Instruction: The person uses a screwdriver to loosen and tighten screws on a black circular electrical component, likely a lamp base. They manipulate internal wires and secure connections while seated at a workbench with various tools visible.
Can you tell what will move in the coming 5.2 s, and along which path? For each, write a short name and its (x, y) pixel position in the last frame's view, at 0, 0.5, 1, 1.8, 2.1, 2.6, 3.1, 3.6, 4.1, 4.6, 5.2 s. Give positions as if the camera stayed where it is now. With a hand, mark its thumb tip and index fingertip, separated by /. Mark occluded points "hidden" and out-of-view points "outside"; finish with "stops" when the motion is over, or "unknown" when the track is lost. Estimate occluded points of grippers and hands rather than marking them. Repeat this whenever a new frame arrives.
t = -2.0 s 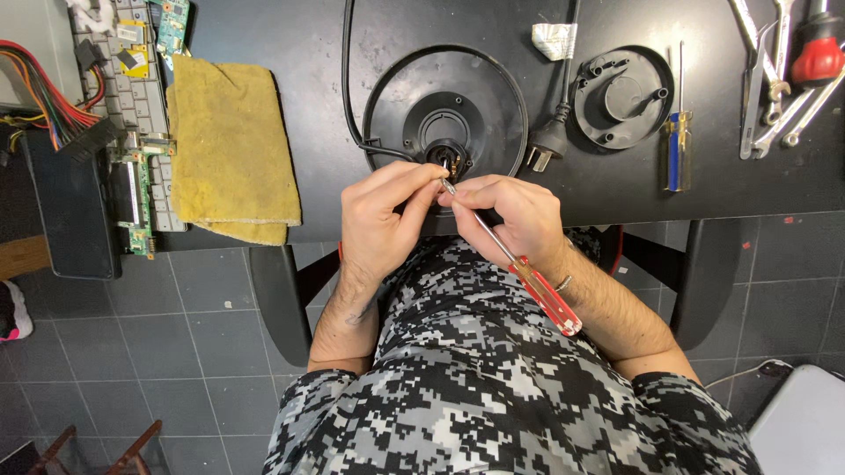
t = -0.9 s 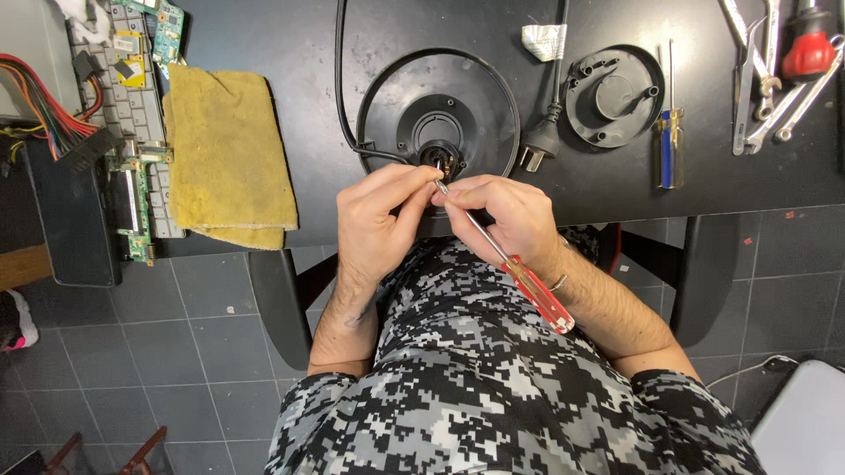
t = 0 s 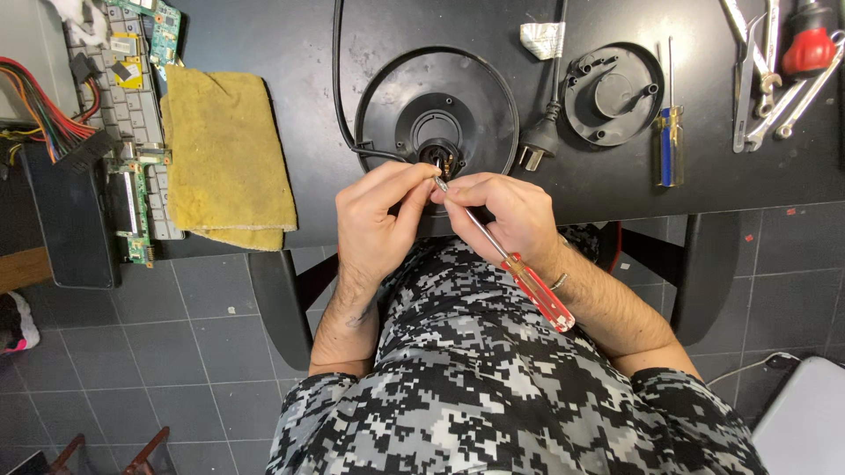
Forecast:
red-handled screwdriver: (514, 264) (515, 265) (516, 263) (515, 263) (515, 263) (512, 265) (515, 266) (514, 262) (514, 263) (512, 270) (595, 264)
left hand: (427, 176)/(438, 172) (429, 179)/(439, 175) (429, 178)/(441, 174) (426, 178)/(437, 174) (425, 178)/(438, 176) (422, 173)/(431, 174) (424, 176)/(421, 163) (388, 158)/(391, 160) (378, 156)/(390, 142) (426, 175)/(412, 145) (452, 212)/(456, 220)
right hand: (446, 201)/(448, 199) (446, 200)/(448, 201) (447, 198)/(450, 201) (443, 200)/(445, 201) (444, 198)/(448, 200) (443, 203)/(450, 202) (448, 202)/(453, 200) (454, 196)/(459, 194) (455, 194)/(460, 190) (459, 198)/(461, 199) (514, 260)/(517, 234)

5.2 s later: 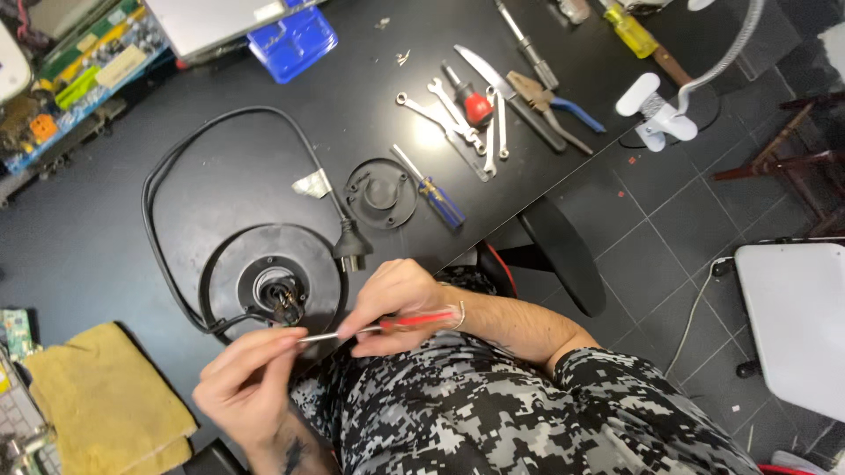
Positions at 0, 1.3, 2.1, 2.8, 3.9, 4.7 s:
red-handled screwdriver: (379, 327) (441, 167) stops
left hand: (298, 339)/(302, 344) (245, 325)/(213, 320) (270, 322)/(255, 331) (265, 328)/(259, 337) (261, 330)/(250, 322) (263, 332)/(250, 322)
right hand: (348, 351)/(333, 333) (451, 180)/(460, 180) (271, 304)/(240, 297) (286, 304)/(252, 295) (269, 310)/(249, 301) (260, 334)/(238, 310)

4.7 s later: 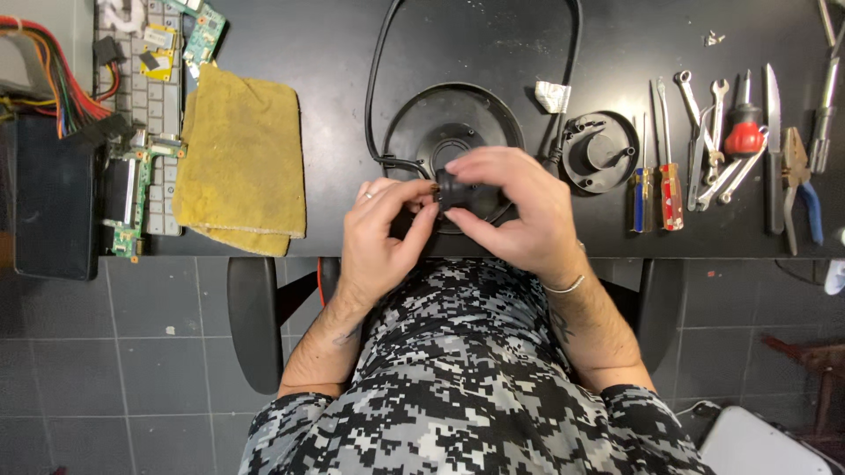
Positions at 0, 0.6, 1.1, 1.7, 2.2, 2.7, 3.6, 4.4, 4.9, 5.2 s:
round black connector with wires: (453, 187) (425, 195) (440, 193) (473, 197) stops
left hand: (434, 202)/(435, 185) (413, 200)/(429, 192) (420, 198)/(429, 177) (451, 208)/(459, 192) (449, 209)/(451, 202) (446, 206)/(441, 189) (443, 207)/(454, 200) (443, 206)/(459, 194) (455, 202)/(465, 192) (448, 205)/(464, 193)
right hand: (445, 203)/(457, 169) (414, 200)/(426, 177) (430, 201)/(444, 173) (469, 214)/(480, 178) (477, 206)/(476, 173) stops

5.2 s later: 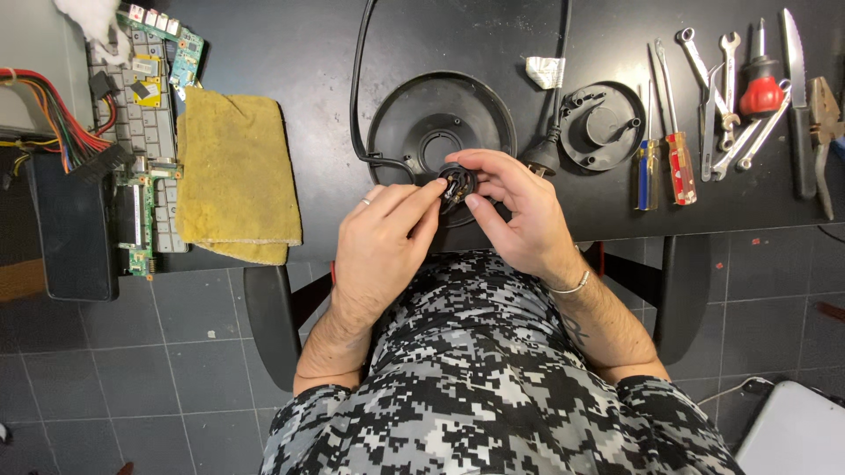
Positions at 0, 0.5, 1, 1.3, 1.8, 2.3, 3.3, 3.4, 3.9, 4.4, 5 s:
round black connector with wires: (457, 182) (463, 191) (466, 189) (463, 193) (462, 193) (472, 187) (439, 210) (438, 208) (439, 205) (438, 198) (447, 190)
left hand: (435, 200)/(448, 185) (442, 203)/(455, 193) (443, 207)/(455, 187) (437, 209)/(448, 183) (439, 211)/(452, 180) (459, 239)/(407, 209) (403, 211)/(375, 186) (407, 212)/(376, 185) (414, 212)/(395, 177) (419, 203)/(427, 186) (417, 201)/(429, 182)
right hand: (470, 193)/(462, 162) (464, 200)/(468, 170) (471, 195)/(474, 167) (466, 198)/(470, 172) (465, 199)/(467, 171) (478, 196)/(484, 164) (436, 229)/(453, 189) (438, 227)/(451, 189) (442, 221)/(446, 184) (438, 209)/(432, 176) (455, 214)/(457, 177)

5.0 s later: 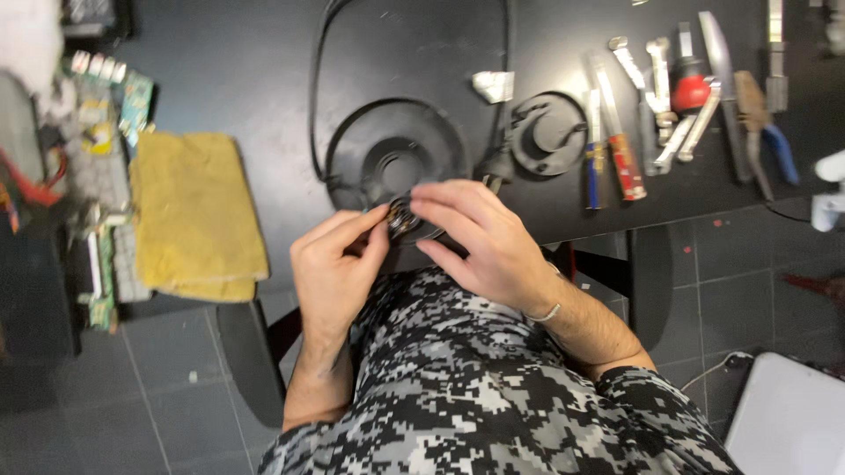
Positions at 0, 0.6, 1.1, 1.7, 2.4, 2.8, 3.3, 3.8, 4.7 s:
blue-handled screwdriver: (595, 150) (595, 150) (595, 150) (598, 159) (644, 154) (660, 141) (663, 145) (670, 140) (678, 134)
left hand: (380, 224)/(390, 205) (381, 222)/(380, 202) (378, 216)/(372, 194) (372, 217)/(359, 193) (584, 55)/(592, 56) outside outside outside outside
right hand: (417, 234)/(413, 199) (712, 23)/(703, 20) outside (603, 151)/(628, 165) (630, 171)/(653, 158) (667, 158)/(687, 141) (674, 160)/(687, 144) (684, 154)/(693, 135) (690, 153)/(702, 126)

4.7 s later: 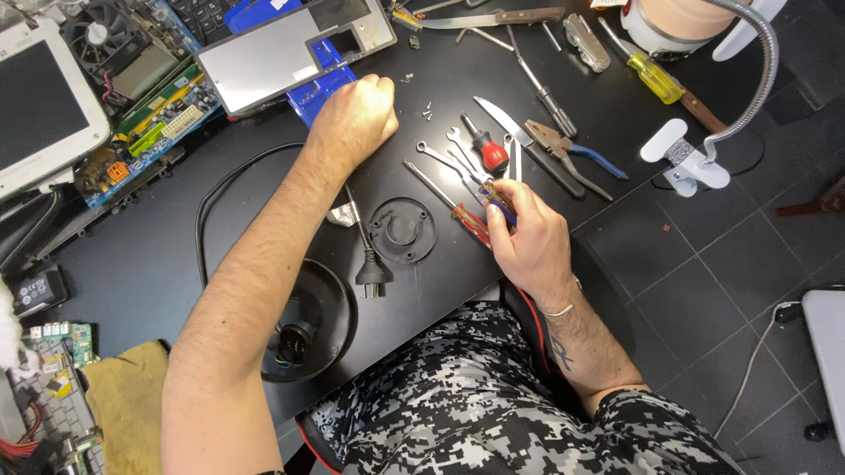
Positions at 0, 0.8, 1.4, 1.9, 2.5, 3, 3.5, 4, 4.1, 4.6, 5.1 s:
blue-handled screwdriver: (491, 194) (476, 198) (468, 202) (468, 202) (468, 202) (469, 202) (469, 204) (469, 201) (469, 200) (466, 216) (417, 269)
small metal screw: hidden (418, 158) (415, 165) (415, 164) (417, 166) (418, 164) (417, 168) (427, 162) (433, 165) (414, 173) (338, 272)
left hand: (379, 107)/(376, 107) (417, 165)/(417, 135) (413, 164)/(416, 142) (408, 164)/(415, 138) (416, 168)/(421, 141) (417, 167)/(421, 140) (415, 170)/(421, 143) (423, 163)/(427, 116) (429, 164)/(431, 108) (356, 208)/(345, 145) (276, 384)/(217, 324)
right hand: (496, 209)/(494, 187) (473, 206)/(476, 190) (466, 209)/(470, 192) (465, 209)/(468, 193) (467, 210)/(470, 191) (470, 211)/(472, 191) (470, 211)/(472, 194) (467, 211)/(471, 193) (470, 210)/(471, 195) (457, 229)/(459, 214) (388, 297)/(386, 278)

